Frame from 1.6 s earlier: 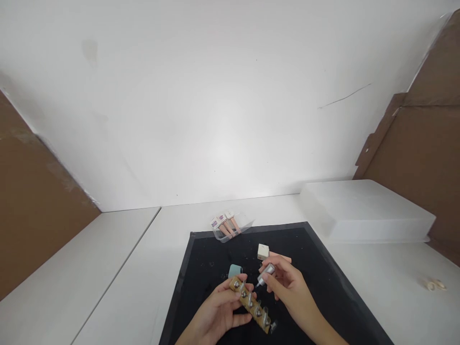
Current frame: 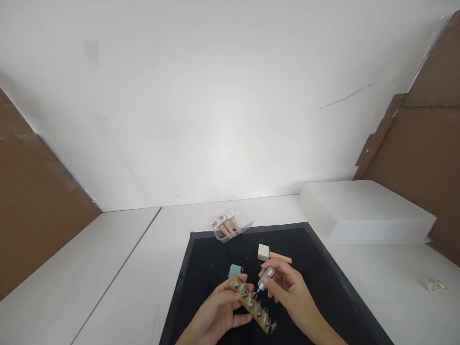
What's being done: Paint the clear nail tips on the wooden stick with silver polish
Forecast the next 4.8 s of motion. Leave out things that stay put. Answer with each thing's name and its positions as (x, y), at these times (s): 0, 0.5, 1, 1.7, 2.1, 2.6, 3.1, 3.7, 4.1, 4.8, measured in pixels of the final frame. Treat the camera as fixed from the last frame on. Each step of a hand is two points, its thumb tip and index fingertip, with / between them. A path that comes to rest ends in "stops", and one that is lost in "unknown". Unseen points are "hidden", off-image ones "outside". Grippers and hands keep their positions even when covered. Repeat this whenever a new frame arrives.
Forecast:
right hand: (262, 277)/(261, 272) (261, 277)/(260, 273) (262, 275)/(261, 271) (262, 275)/(261, 270) (262, 276)/(262, 271) (263, 275)/(264, 274) (263, 274)/(264, 273) (263, 275)/(265, 276) (260, 284)/(261, 282) (259, 281)/(262, 282)

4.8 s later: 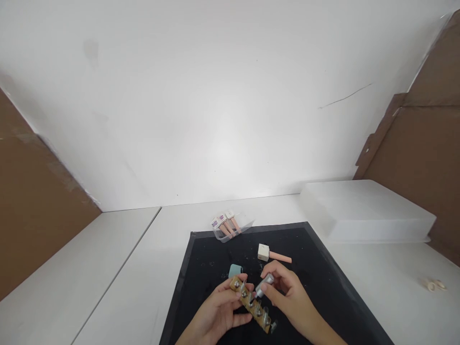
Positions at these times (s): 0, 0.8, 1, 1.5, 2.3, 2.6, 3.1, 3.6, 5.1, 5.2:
silver nail polish brush cap: (264, 286) (264, 281) (265, 277) (264, 279) (265, 278) (264, 279) (263, 281) (264, 284) (264, 278) (265, 276)
right hand: (259, 282)/(262, 282) (260, 278)/(262, 278) (262, 273)/(264, 274) (260, 276)/(261, 274) (263, 273)/(262, 273) (261, 275)/(261, 275) (260, 277)/(260, 278) (260, 279)/(260, 278) (261, 273)/(261, 273) (262, 271)/(263, 271)

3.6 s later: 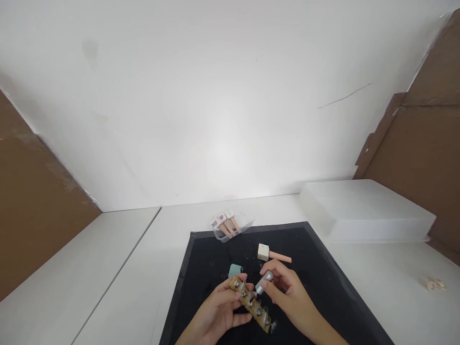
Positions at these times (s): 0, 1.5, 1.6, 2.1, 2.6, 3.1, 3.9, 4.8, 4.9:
silver nail polish brush cap: (264, 284) (264, 277) (265, 275) (264, 275) (264, 278) (263, 280) (263, 279) (267, 273) (267, 273)
right hand: (260, 278)/(260, 278) (261, 272)/(261, 272) (262, 270)/(262, 271) (262, 271)/(262, 272) (262, 272)/(262, 273) (260, 276)/(260, 276) (259, 275)/(260, 275) (264, 269)/(264, 268) (264, 270)/(264, 269)

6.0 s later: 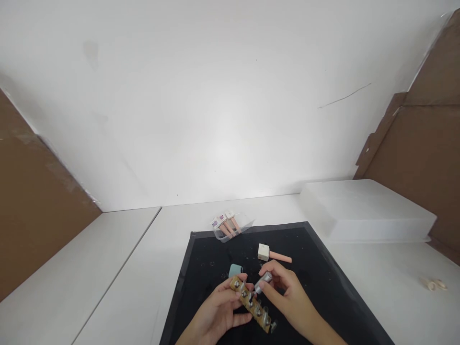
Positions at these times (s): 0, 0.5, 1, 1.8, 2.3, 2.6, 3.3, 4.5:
silver nail polish brush cap: (262, 284) (264, 276) (262, 286) (262, 280) (265, 280) (263, 287) (266, 283) (267, 275)
right hand: (259, 280)/(260, 280) (262, 272)/(262, 273) (258, 282)/(259, 282) (259, 278)/(260, 278) (261, 276)/(263, 278) (258, 282)/(262, 285) (261, 278)/(265, 282) (264, 271)/(265, 273)

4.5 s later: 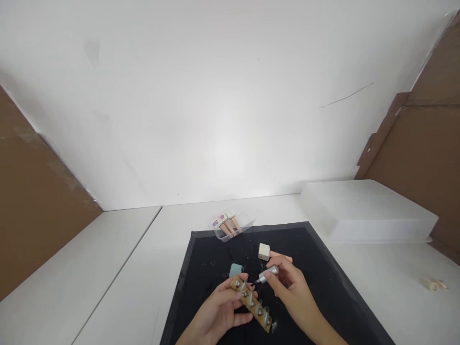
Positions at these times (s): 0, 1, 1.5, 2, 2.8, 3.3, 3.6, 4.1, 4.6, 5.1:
wooden stick with clear nail tips: (252, 305) (253, 305) (252, 305) (252, 303) (242, 310) (232, 311) (232, 310) (234, 307) (238, 303) (244, 300)
silver nail polish brush cap: (267, 274) (266, 275) (269, 274) (269, 278) (260, 284) (259, 281) (259, 281) (263, 281) (267, 281) (264, 288)
left hand: (242, 292)/(247, 276) (242, 293)/(247, 276) (241, 291)/(246, 276) (240, 290)/(245, 274) (232, 293)/(237, 279) (221, 280)/(230, 274) (221, 274)/(231, 272) (223, 271)/(233, 268) (228, 267)/(239, 265) (231, 265)/(239, 264)
right hand: (265, 269)/(266, 272) (263, 270)/(263, 272) (266, 268)/(268, 274) (264, 269)/(269, 280) (253, 271)/(258, 283) (254, 267)/(257, 279) (254, 268)/(256, 278) (258, 267)/(262, 280) (261, 267)/(266, 281) (257, 276)/(262, 289)

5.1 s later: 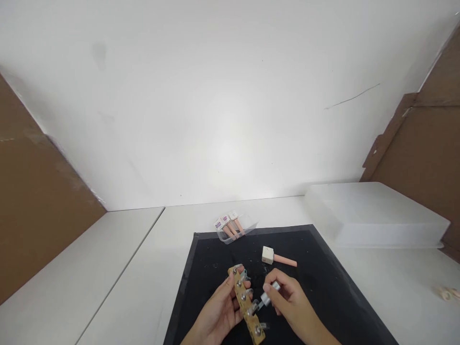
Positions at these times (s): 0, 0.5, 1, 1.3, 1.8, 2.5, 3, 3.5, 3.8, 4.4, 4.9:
wooden stick with clear nail tips: (247, 306) (249, 307) (249, 308) (248, 307) (250, 306) (249, 306) (248, 305) (247, 304) (247, 303) (244, 294) (245, 289)
silver nail polish brush cap: (269, 295) (270, 294) (271, 293) (272, 292) (269, 297) (274, 290) (270, 297) (269, 295) (270, 293) (273, 281) (275, 279)
right hand: (261, 283)/(266, 295) (262, 282)/(266, 295) (264, 280)/(273, 297) (265, 279)/(274, 296) (263, 286)/(268, 301) (269, 278)/(273, 293) (264, 285)/(267, 299) (265, 288)/(266, 298) (265, 285)/(267, 295) (270, 277)/(270, 284) (272, 272)/(270, 281)

